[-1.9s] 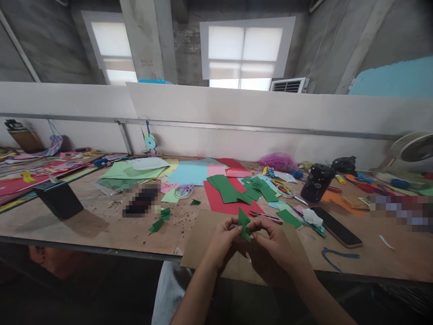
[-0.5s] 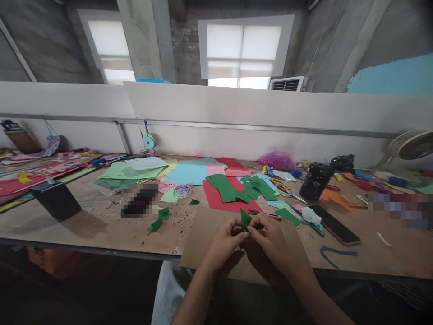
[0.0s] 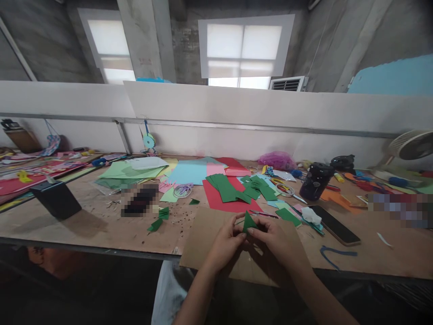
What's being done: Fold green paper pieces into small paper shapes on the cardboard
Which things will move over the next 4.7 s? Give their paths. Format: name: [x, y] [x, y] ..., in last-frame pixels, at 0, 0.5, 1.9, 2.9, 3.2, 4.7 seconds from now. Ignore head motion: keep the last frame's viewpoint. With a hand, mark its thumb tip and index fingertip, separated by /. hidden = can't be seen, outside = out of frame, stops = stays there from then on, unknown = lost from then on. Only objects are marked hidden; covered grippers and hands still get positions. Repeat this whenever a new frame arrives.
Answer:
left hand: [250, 236]/[248, 215] [251, 231]/[249, 232] [246, 224]/[244, 229] [249, 219]/[243, 224] [242, 216]/[237, 221] [247, 222]/[244, 221]
right hand: [249, 229]/[251, 233] [253, 223]/[253, 227] [247, 233]/[247, 240] [250, 228]/[254, 240] [249, 231]/[252, 246] [247, 237]/[244, 235]

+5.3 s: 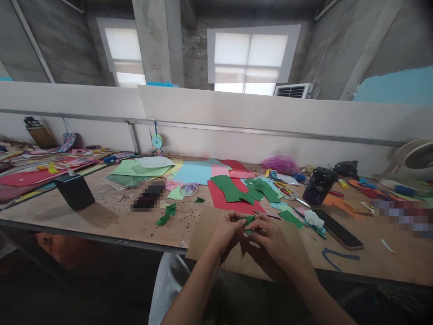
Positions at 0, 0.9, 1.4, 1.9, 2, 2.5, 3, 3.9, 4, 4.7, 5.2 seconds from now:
right hand: [249, 233]/[247, 233] [254, 222]/[255, 230] [254, 223]/[255, 230] [254, 224]/[253, 231] [254, 224]/[253, 231] [252, 225]/[251, 231] [252, 225]/[254, 230] [251, 225]/[256, 233] [251, 225]/[255, 233] [253, 227]/[256, 233] [254, 222]/[254, 222]

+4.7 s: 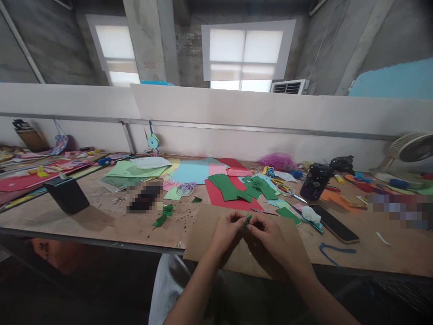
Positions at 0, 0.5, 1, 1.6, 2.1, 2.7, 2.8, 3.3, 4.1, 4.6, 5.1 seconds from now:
left hand: [249, 219]/[249, 221] [244, 212]/[244, 215] [245, 214]/[246, 217] [246, 216]/[246, 219] [247, 218]/[247, 223] [249, 221]/[247, 220] [249, 222]/[246, 220] [245, 221]/[241, 218] [247, 215]/[244, 220] [247, 217]/[245, 223] [250, 222]/[246, 223]
right hand: [250, 225]/[253, 231] [251, 220]/[251, 220] [252, 219]/[250, 225] [252, 221]/[252, 227] [252, 221]/[251, 225] [253, 220]/[253, 222] [253, 220]/[253, 223] [250, 224]/[249, 220] [255, 215]/[254, 225] stops

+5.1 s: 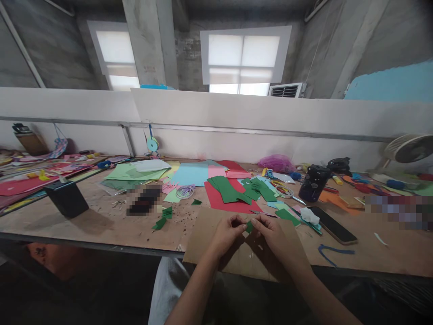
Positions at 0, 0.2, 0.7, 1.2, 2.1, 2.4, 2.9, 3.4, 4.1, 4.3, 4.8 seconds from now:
small folded green paper: [249, 227] [245, 219] [246, 222] [244, 221] [243, 220] [243, 221] [244, 223] [243, 221] [240, 220] stops
small red thread snips: [263, 214] [263, 214] [263, 214] [263, 214] [263, 214] [263, 214] [263, 214] [260, 212] [257, 210] [254, 220] [247, 222]
left hand: [249, 224]/[245, 225] [246, 219]/[242, 219] [248, 221]/[247, 223] [247, 219]/[245, 223] [246, 217]/[244, 222] [248, 221]/[245, 224] [247, 222]/[244, 224] [247, 221]/[242, 223] [242, 219]/[240, 220] stops
right hand: [253, 219]/[252, 228] [250, 222]/[246, 224] [252, 223]/[253, 229] [249, 223]/[249, 229] [249, 222]/[249, 227] [249, 222]/[249, 228] [270, 210]/[268, 206] [265, 215]/[263, 215] [259, 218]/[253, 214] [257, 220]/[249, 221] [253, 228]/[247, 224]

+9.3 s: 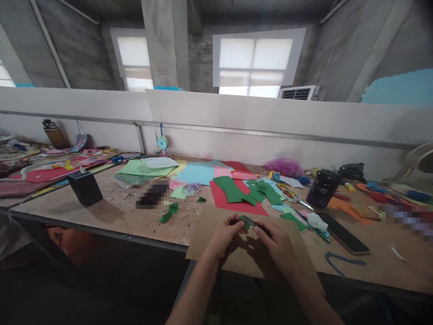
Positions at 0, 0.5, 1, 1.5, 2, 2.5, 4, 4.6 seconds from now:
small red thread snips: [252, 223] [253, 223] [253, 223] [257, 219] [256, 219] [254, 222] [254, 222] [262, 230]
left hand: [249, 222]/[247, 223] [250, 223]/[248, 223] [250, 222]/[248, 224] [249, 221]/[247, 222] [249, 220]/[246, 222] [252, 222]/[249, 226] [252, 225]/[253, 232] [245, 217]/[244, 225]

